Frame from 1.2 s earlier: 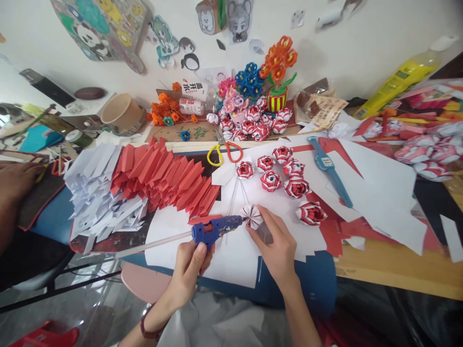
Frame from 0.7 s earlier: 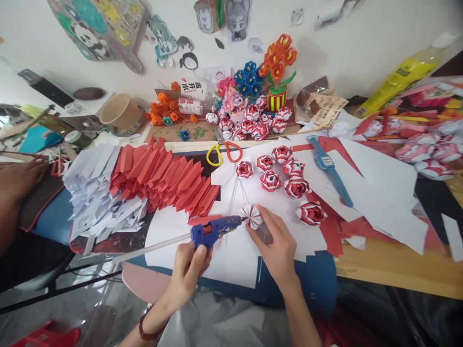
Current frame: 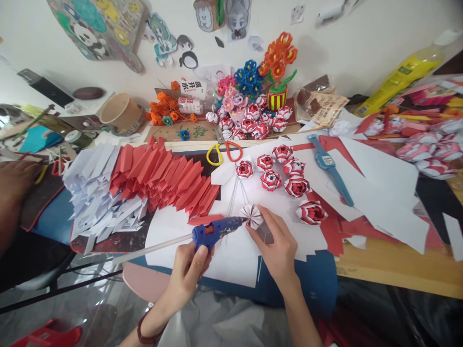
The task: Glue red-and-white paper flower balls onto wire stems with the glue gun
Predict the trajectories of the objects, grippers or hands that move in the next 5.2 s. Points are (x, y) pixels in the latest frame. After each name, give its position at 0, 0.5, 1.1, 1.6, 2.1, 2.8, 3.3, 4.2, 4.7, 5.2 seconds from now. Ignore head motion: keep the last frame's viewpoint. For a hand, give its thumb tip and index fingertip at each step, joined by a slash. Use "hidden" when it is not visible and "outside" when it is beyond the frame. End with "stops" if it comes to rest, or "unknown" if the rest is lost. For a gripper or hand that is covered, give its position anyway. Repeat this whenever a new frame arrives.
blue hot glue gun: (214, 231) (191, 224) (238, 218) (232, 224) (220, 233) stops
red-and-white paper flower with white base: (251, 217) (256, 219) (278, 231) (265, 258) (280, 245) (290, 244) (287, 244) (287, 246) (284, 244) (285, 227)
thin wire stem: hidden hidden hidden hidden hidden (272, 303) (276, 283) (274, 284) (253, 332) (245, 320)
left hand: (208, 245)/(211, 262) (183, 238)/(203, 240) (228, 230)/(229, 210) (288, 232)/(279, 247) (213, 168)/(220, 166) (255, 323)/(278, 321) (257, 306)/(279, 305) (255, 307)/(279, 309) (257, 306)/(282, 304) (251, 281)/(272, 275)
right hand: (253, 225)/(258, 206) (256, 227)/(264, 209) (277, 242)/(293, 223) (260, 256)/(255, 244) (279, 256)/(301, 235) (281, 246)/(313, 247) (279, 246)/(310, 249) (278, 249)/(309, 252) (278, 248)/(303, 254) (279, 235)/(303, 239)

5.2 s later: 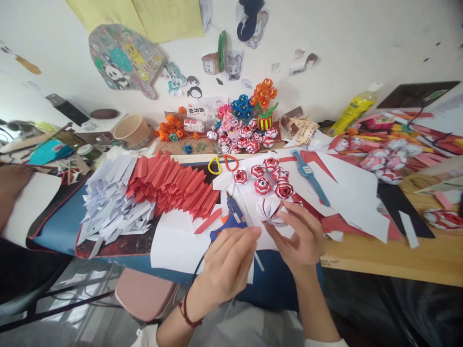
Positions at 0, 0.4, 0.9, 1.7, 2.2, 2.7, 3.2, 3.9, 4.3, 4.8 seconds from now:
red-and-white paper flower with white base: (271, 210) (273, 183) (264, 186) (262, 179) (252, 177) (251, 179) (250, 180) (247, 182) (246, 184) (246, 187)
thin wire stem: (245, 268) (234, 247) (230, 250) (241, 229) (235, 230) (237, 231) (235, 226) (236, 235) (234, 250) (239, 240)
left hand: (248, 248)/(261, 233) (240, 231)/(252, 238) (248, 235)/(252, 248) (243, 222)/(252, 228) (244, 221)/(253, 229) (246, 223)/(255, 232) (242, 221)/(251, 224) (245, 219)/(252, 220) (247, 220)/(246, 211) (242, 227)/(248, 217)
right hand: (268, 219)/(282, 213) (275, 191)/(275, 195) (271, 197)/(261, 198) (272, 188)/(270, 158) (257, 189)/(260, 163) (255, 189)/(256, 167) (257, 187)/(255, 167) (254, 190)/(254, 168) (252, 193)/(252, 172) (252, 197)/(253, 177)

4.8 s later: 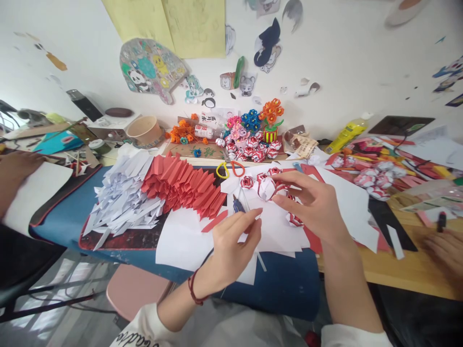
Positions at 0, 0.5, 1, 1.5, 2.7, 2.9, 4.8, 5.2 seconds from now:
red-and-white paper flower with white base: (265, 187) (263, 189) (267, 188) (263, 186) (261, 190) (261, 189) (263, 178) (251, 164)
thin wire stem: (257, 231) (258, 222) (257, 232) hidden hidden hidden (257, 219) (235, 216)
left hand: (257, 222)/(263, 214) (256, 224)/(264, 215) (261, 221)/(261, 214) (258, 212)/(261, 209) (252, 220)/(259, 210) (252, 220)/(260, 211) unknown
right hand: (270, 195)/(271, 179) (267, 199)/(267, 181) (271, 196)/(272, 179) (270, 194)/(267, 173) (269, 192)/(261, 177) (268, 192)/(262, 178) (272, 179)/(267, 168) (259, 163)/(254, 154)

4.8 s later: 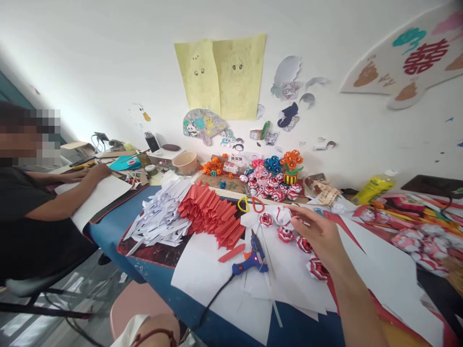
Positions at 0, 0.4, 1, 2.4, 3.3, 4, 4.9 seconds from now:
red-and-white paper flower with white base: (282, 216) (273, 203) (263, 191) (270, 183) (299, 162) (354, 131) (296, 190)
thin wire stem: (275, 253) (256, 244) (256, 235) (267, 234) (275, 212) (329, 184) hidden
right hand: (290, 218)/(286, 208) (279, 203)/(275, 195) (269, 194)/(266, 183) (258, 232)/(254, 227) (280, 216)/(278, 217) (313, 199)/(313, 196) (292, 234)/(284, 229)

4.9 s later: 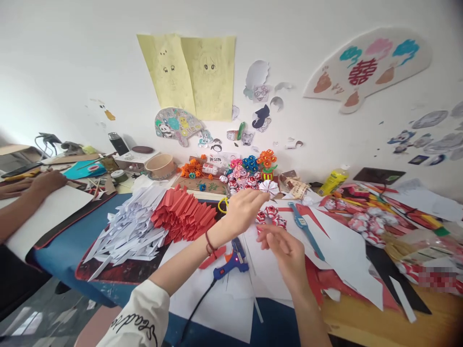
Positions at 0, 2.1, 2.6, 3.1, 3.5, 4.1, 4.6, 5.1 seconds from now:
red-and-white paper flower with white base: (268, 190) (213, 179) stops
red-and-white paper flower with red base: (264, 230) (264, 230) (264, 230) (264, 230) (264, 230) (263, 229) (273, 240) (269, 233)
left hand: (265, 198)/(268, 198) (217, 166)/(215, 163) (215, 168)/(212, 165) (212, 168)/(208, 165) (224, 202)/(224, 207) (226, 258)/(230, 266) (239, 254)/(244, 255) (237, 252)/(241, 255)

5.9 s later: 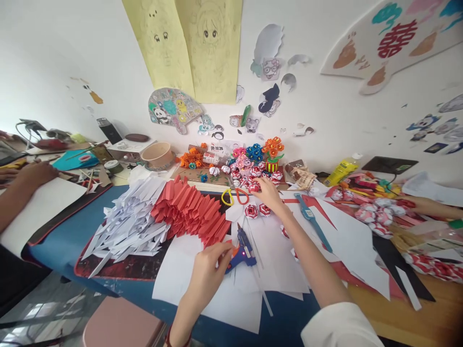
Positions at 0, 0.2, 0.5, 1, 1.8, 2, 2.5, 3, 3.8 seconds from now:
blue hot glue gun: (243, 252) (243, 252) (243, 252) (243, 252) (243, 252) (243, 252) (243, 252) (244, 250) (223, 262)
red-and-white paper flower ball: (251, 211) (251, 211) (252, 211) (253, 216) (262, 245) (263, 245) (269, 251) (287, 251) (270, 252)
left hand: (230, 249)/(236, 250) (230, 249)/(235, 251) (238, 254)/(244, 256) (244, 236)/(242, 222) (261, 258)/(256, 231) (263, 259)/(257, 230) (264, 261)/(259, 239) (238, 261)/(233, 245) (214, 276)/(223, 278)
right hand: (253, 190)/(252, 181) (254, 201)/(252, 194) (251, 216)/(251, 203) (255, 221)/(259, 203) (261, 257)/(270, 233) (264, 256)/(273, 231) (274, 262)/(268, 237) (296, 265)/(283, 235) (280, 262)/(268, 237)

